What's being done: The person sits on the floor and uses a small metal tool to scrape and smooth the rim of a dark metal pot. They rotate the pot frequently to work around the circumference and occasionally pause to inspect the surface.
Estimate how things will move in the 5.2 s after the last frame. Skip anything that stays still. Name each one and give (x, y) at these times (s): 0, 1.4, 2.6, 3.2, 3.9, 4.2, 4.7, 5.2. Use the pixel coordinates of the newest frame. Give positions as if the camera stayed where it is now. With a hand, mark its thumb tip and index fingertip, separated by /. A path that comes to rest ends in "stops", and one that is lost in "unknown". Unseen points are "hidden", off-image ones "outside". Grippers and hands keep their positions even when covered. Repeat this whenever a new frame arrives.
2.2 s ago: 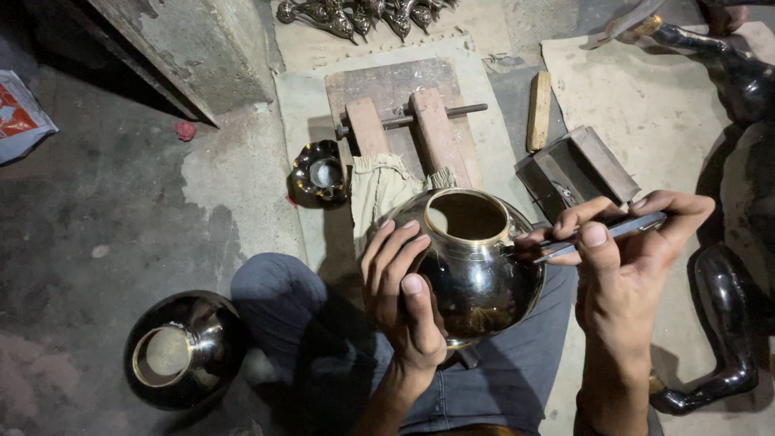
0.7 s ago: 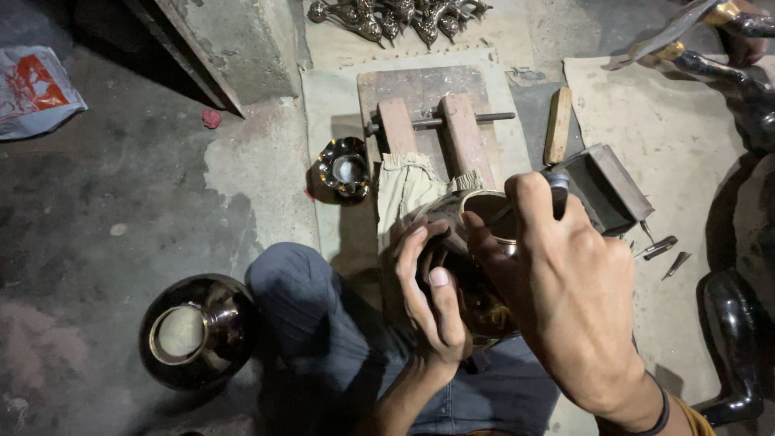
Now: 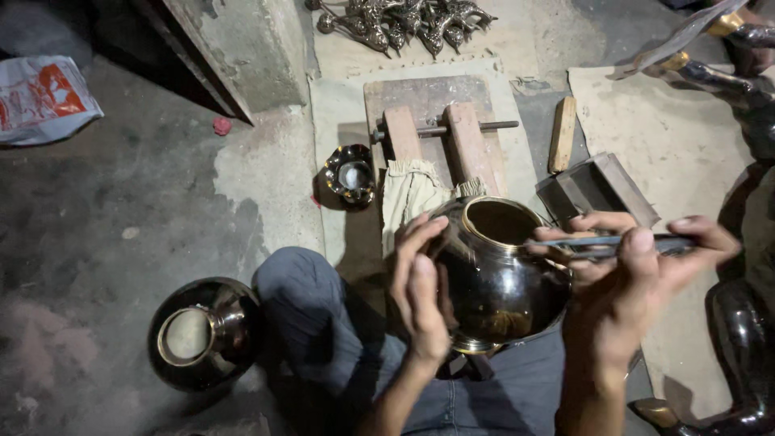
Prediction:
metal divider compass: (612, 246) (599, 230) (628, 258) (588, 249) (569, 233) (590, 248) (619, 220) (613, 239)
left hand: (419, 256)/(438, 221) (415, 263)/(439, 230) (421, 281)/(436, 241) (424, 276)/(440, 237) (429, 275)/(445, 236) (429, 270)/(442, 233) (419, 239)/(447, 225) (449, 279)/(456, 245)
right hand: (638, 217)/(678, 215) (657, 219)/(628, 205) (626, 243)/(669, 239) (521, 250)/(603, 227) (499, 251)/(559, 224) (535, 252)/(612, 219) (675, 222)/(621, 206) (665, 229)/(660, 224)

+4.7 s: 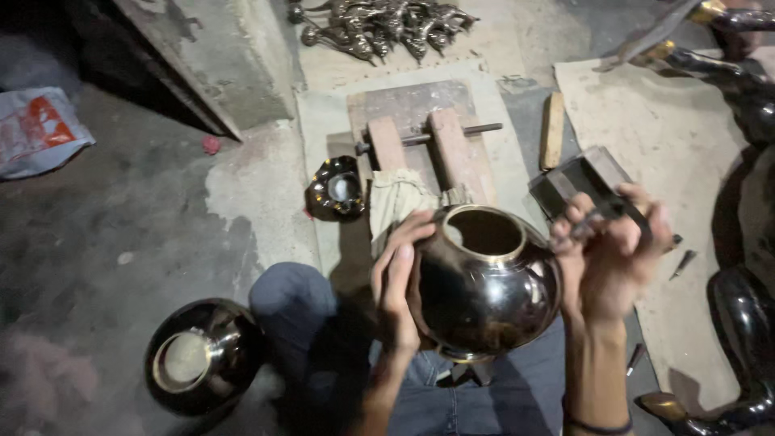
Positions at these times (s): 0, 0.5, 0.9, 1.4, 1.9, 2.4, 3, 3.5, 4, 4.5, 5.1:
dark metal pot with brass rim and foot: (487, 283) (483, 284) (484, 283) (483, 281) (480, 283) (470, 279) (469, 283) (483, 276) (485, 280) stops
metal divider compass: (608, 216) (601, 237) (601, 257) (600, 260) (566, 264) (531, 209) (534, 208) (599, 229) (564, 171) (611, 257) (607, 260)
left hand: (405, 249)/(434, 232) (435, 289)/(442, 253) (442, 289)/(422, 243) (439, 289)/(423, 244) (433, 288)/(423, 245) (426, 288)/(375, 256) (428, 284)/(396, 244) (401, 214)/(436, 204) (472, 309)/(438, 253) (471, 309)/(418, 254) (469, 311)/(413, 257)
right hand: (664, 216)/(609, 201) (651, 225)/(648, 219) (612, 247)/(647, 236) (596, 248)/(644, 242) (507, 260)/(583, 237) (461, 237)/(515, 217) (483, 246)/(530, 215) (674, 219)/(633, 213) (603, 149)/(579, 160) (647, 242)/(665, 236) (585, 244)/(651, 243)

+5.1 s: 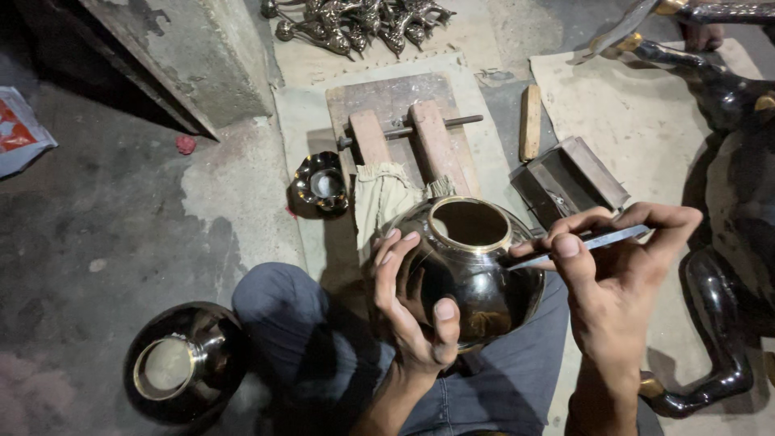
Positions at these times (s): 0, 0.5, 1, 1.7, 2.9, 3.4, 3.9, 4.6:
dark metal pot with brass rim and foot: (467, 272) (450, 274) (446, 274) (445, 275) (464, 274) (462, 264) (458, 264) (457, 248)
metal divider compass: (581, 245) (434, 227) (365, 231) (348, 234) (588, 345) hidden hidden hidden
left hand: (451, 300)/(393, 249) (450, 293)/(392, 246) (455, 295)/(397, 249) (456, 298)/(395, 253) (427, 300)/(388, 244) (411, 284)/(398, 229) (398, 284)/(392, 226) (395, 254)/(383, 205)
right hand: (560, 230)/(622, 226) (453, 215)/(516, 185) (441, 227)/(497, 196) (434, 229)/(489, 194) (572, 347)/(588, 315) (540, 361)/(544, 340) (538, 347)/(539, 322) (563, 315)/(576, 290)

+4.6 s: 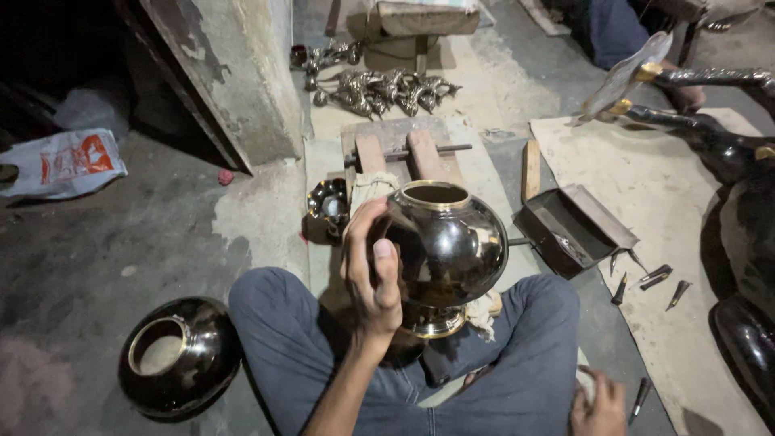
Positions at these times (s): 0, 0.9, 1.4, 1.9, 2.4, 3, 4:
dark metal pot with brass rim and foot: (437, 245) (437, 246) (437, 246) (437, 245) (438, 245) (441, 250) (439, 275)
engraving tool with dark handle: (638, 400) (645, 394) (634, 311) (596, 272) (624, 271) (622, 270) (504, 203)
left hand: (381, 244)/(375, 206) (372, 256)/(367, 231) (370, 265)/(365, 231) (370, 262)/(367, 231) (369, 266)/(367, 232) (389, 267)/(387, 226) (473, 360)/(430, 255)
right hand: (579, 370)/(591, 342) (608, 389)/(634, 366) (621, 323)/(631, 305) (580, 287)/(584, 266) (601, 291)/(646, 264) (591, 285)/(606, 276) (501, 285)/(515, 253)

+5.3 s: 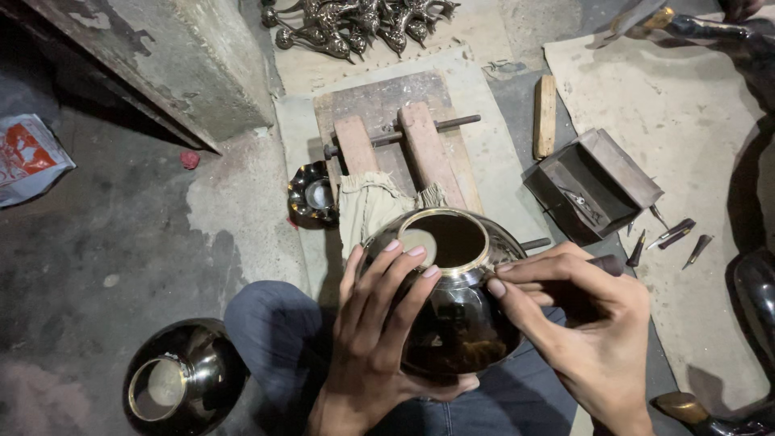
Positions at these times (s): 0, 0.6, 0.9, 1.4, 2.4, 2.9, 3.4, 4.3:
dark metal pot with brass rim and foot: (446, 293) (446, 295) (446, 293) (448, 291) (449, 283) (445, 275) (445, 268) (441, 265)
engraving tool with dark handle: (563, 271) (562, 277) (564, 277) (563, 283) (561, 310) (559, 304) (598, 345) (630, 380)
left hand: (481, 383)/(432, 270) (480, 379)/(427, 266) (480, 374)/(428, 262) (480, 368)/(426, 256) (464, 347)/(419, 237) (455, 334)/(427, 273) (455, 317)/(424, 262) (449, 316)/(417, 259)
right hand: (503, 293)/(505, 275) (502, 299)/(508, 286) (504, 297)/(508, 278) (506, 299)/(513, 282) (503, 303)/(516, 294) (509, 292)/(519, 279) (582, 353)/(592, 327) (503, 288)/(517, 260)

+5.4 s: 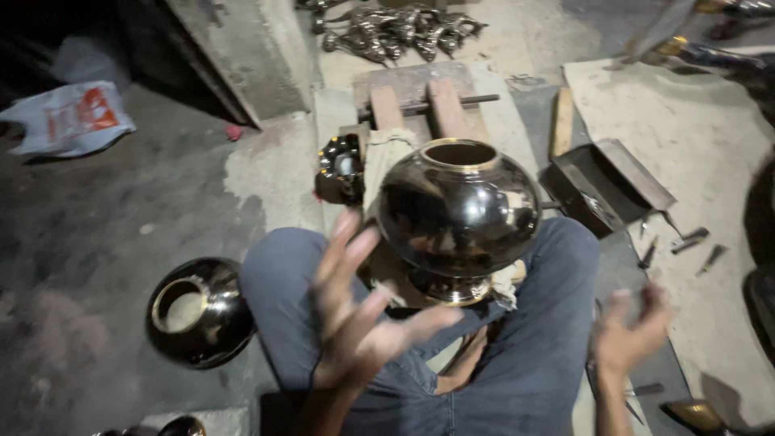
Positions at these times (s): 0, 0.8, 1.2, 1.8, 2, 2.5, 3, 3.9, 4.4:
dark metal pot with brass rim and foot: (459, 208) (459, 208) (459, 208) (459, 208) (459, 208) (459, 208) (459, 208) (459, 208) (448, 181)
left hand: (444, 326)/(379, 290) (341, 295)/(327, 279) (346, 287)/(333, 270) (343, 293)/(331, 272) (340, 290)/(330, 269) (328, 285)/(318, 263) (290, 277)/(274, 254) (432, 289)/(448, 151) (420, 265)/(430, 133)
right hand: (620, 278)/(648, 270) (699, 280)/(681, 257) (568, 339)/(583, 327) (502, 348)/(514, 324) (505, 343)/(518, 315) (488, 266)/(510, 209) (534, 263)/(539, 242) (535, 400)/(534, 374) (606, 368)/(613, 341)

